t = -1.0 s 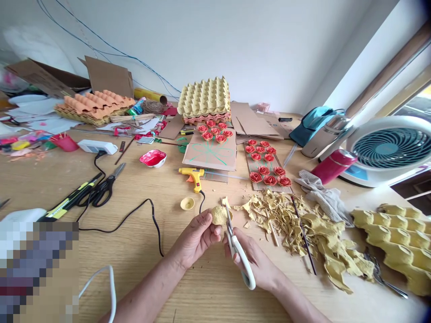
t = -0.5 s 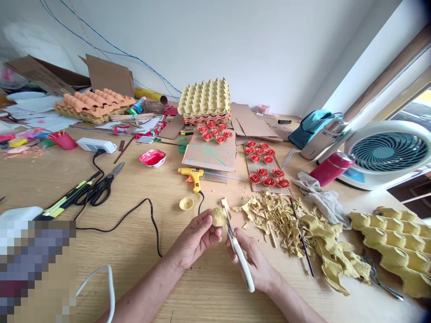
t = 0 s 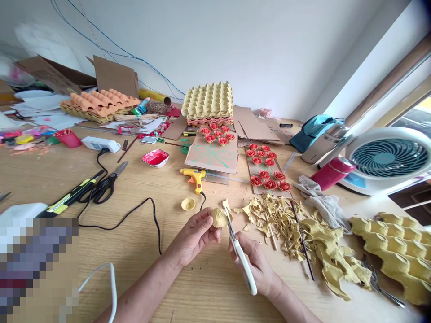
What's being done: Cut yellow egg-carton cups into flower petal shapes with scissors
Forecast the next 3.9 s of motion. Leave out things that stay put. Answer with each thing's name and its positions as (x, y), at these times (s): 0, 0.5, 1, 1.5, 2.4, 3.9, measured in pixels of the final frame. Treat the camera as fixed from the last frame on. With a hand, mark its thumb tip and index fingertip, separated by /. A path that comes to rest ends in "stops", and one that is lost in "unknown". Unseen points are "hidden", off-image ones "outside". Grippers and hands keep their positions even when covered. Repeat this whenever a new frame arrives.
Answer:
white-handled scissors: (236, 245) (235, 245) (234, 245) (234, 247) (235, 243) (251, 224)
yellow egg-carton cup: (220, 218) (219, 220) (220, 221) (218, 221) (210, 221) (229, 236)
left hand: (213, 217)/(217, 220) (215, 220)/(218, 224) (218, 220)/(220, 226) (216, 220)/(222, 221) (208, 219)/(209, 222) (226, 227)/(226, 229)
right hand: (232, 255)/(235, 259) (230, 256)/(231, 256) (228, 257)/(231, 254) (230, 258)/(235, 262) (231, 253)/(234, 262) (235, 242)/(240, 230)

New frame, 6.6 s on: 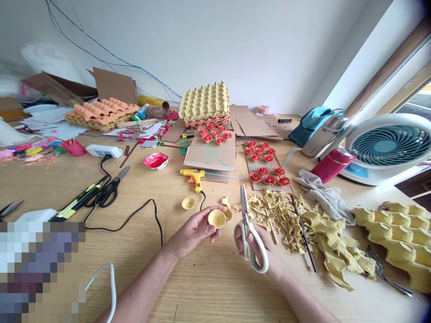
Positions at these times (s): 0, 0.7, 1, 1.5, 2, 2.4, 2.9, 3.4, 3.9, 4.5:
white-handled scissors: (247, 226) (243, 231) (243, 229) (240, 229) (238, 230) (238, 231) (238, 231) (238, 235) (238, 238) (246, 246)
yellow egg-carton cup: (217, 219) (214, 217) (215, 216) (217, 217) (220, 222) (218, 223) (218, 222) (215, 225) (213, 228) (219, 237)
left hand: (219, 226)/(226, 211) (221, 228)/(222, 208) (221, 228)/(221, 209) (221, 227)/(225, 210) (223, 232)/(228, 218) (223, 231)/(228, 222) (222, 229)/(228, 218) (219, 234)/(227, 221) (213, 239)/(220, 231) (218, 249)/(225, 243)
right hand: (247, 235)/(237, 239) (237, 239)/(238, 245) (237, 236)/(242, 241) (239, 240)/(244, 236) (237, 244)/(242, 236) (238, 244)/(246, 241) (239, 246)/(245, 242) (237, 248)/(247, 246) (239, 250)/(249, 252) (248, 255)/(257, 260)

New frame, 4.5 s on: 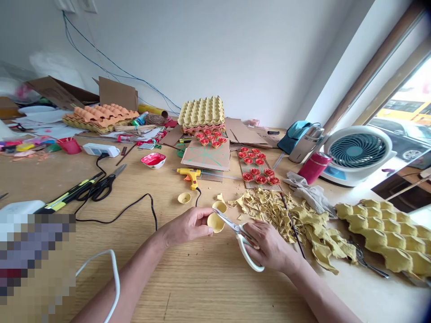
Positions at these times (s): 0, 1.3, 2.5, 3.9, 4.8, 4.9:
white-handled scissors: (240, 234) (243, 234) (245, 230) (242, 232) (248, 225) (248, 229)
yellow egg-carton cup: (215, 223) (223, 227) (219, 219) (223, 221) (222, 213) (221, 214)
left hand: (215, 233)/(221, 228) (229, 237)/(231, 226) (227, 229)/(227, 217) (228, 229)/(225, 219) (228, 225)/(228, 207) (227, 225)/(225, 206)
right hand: (242, 243)/(251, 247) (244, 246)/(252, 246) (247, 238)/(255, 242) (240, 244)/(247, 242) (246, 230)/(253, 239) (244, 233)/(249, 239)

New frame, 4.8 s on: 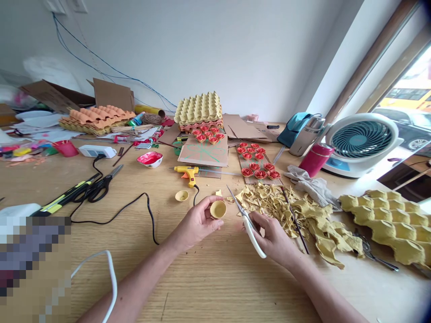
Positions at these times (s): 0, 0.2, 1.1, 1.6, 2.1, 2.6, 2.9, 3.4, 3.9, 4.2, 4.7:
white-handled scissors: (246, 221) (247, 224) (248, 224) (249, 218) (248, 228) (253, 207) (256, 206) (252, 208) (253, 206) (245, 221) (239, 231)
yellow egg-carton cup: (218, 209) (217, 210) (217, 207) (219, 208) (217, 211) (227, 220) (235, 224) (234, 229) (228, 220) (218, 208) (216, 207)
left hand: (225, 222)/(225, 203) (224, 221)/(222, 202) (214, 206)/(219, 208) (214, 205)/(217, 207) (212, 207)/(215, 207) (224, 213)/(222, 224) (226, 216)/(231, 225) (229, 224)/(232, 229) (231, 224)/(226, 220) (214, 211)/(213, 203) (213, 206)/(215, 203)
right hand: (244, 226)/(252, 234) (242, 229)/(247, 235) (250, 229)/(247, 243) (247, 231)/(245, 233) (255, 223)/(243, 245) (242, 229)/(241, 214) (244, 227)/(241, 211) (241, 231)/(240, 217) (241, 228)/(242, 215) (240, 234)/(244, 233) (235, 245)/(239, 240)

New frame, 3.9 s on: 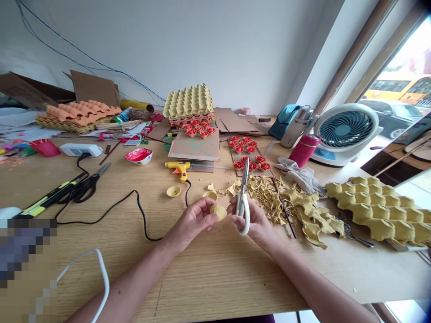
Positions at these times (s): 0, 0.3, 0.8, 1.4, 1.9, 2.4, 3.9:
white-handled scissors: (242, 197) (236, 212) (230, 221) (231, 222) (231, 223) (232, 225) (235, 214)
yellow egg-carton cup: (218, 212) (208, 201) (207, 200) (212, 204) (210, 207) (210, 208) (201, 200)
left hand: (221, 216)/(217, 212) (204, 204)/(203, 197) (203, 199)/(205, 197) (210, 205)/(214, 203) (214, 213)/(215, 209) (215, 216)/(215, 214) (202, 208)/(206, 196)
right hand: (231, 218)/(233, 206) (231, 225)/(235, 224) (227, 235)/(230, 230) (227, 236)/(230, 230) (228, 237)/(234, 229) (233, 236)/(240, 233) (234, 221)/(239, 225)

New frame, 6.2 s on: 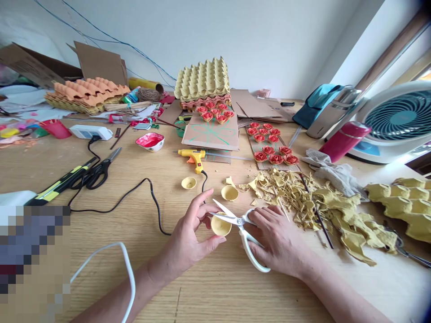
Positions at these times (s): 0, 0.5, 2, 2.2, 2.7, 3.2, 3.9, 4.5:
white-handled scissors: (242, 228) (244, 229) (260, 222) (260, 223) (251, 227) (248, 228) stops
yellow egg-carton cup: (221, 225) (222, 226) (208, 214) (211, 215) (207, 213) (200, 205) (190, 204) (187, 200)
left hand: (223, 236)/(212, 192) (225, 237)/(213, 192) (217, 226)/(220, 201) (217, 224)/(219, 202) (218, 225)/(215, 200) (203, 212)/(204, 196) (193, 213)/(191, 195) (190, 208)/(188, 192)
right hand: (247, 239)/(250, 232) (246, 241)/(254, 238) (258, 234)/(256, 241) (258, 235)/(254, 239) (250, 233)/(259, 242) (250, 238)/(258, 243) (249, 239)/(259, 244) (249, 240)/(259, 246)

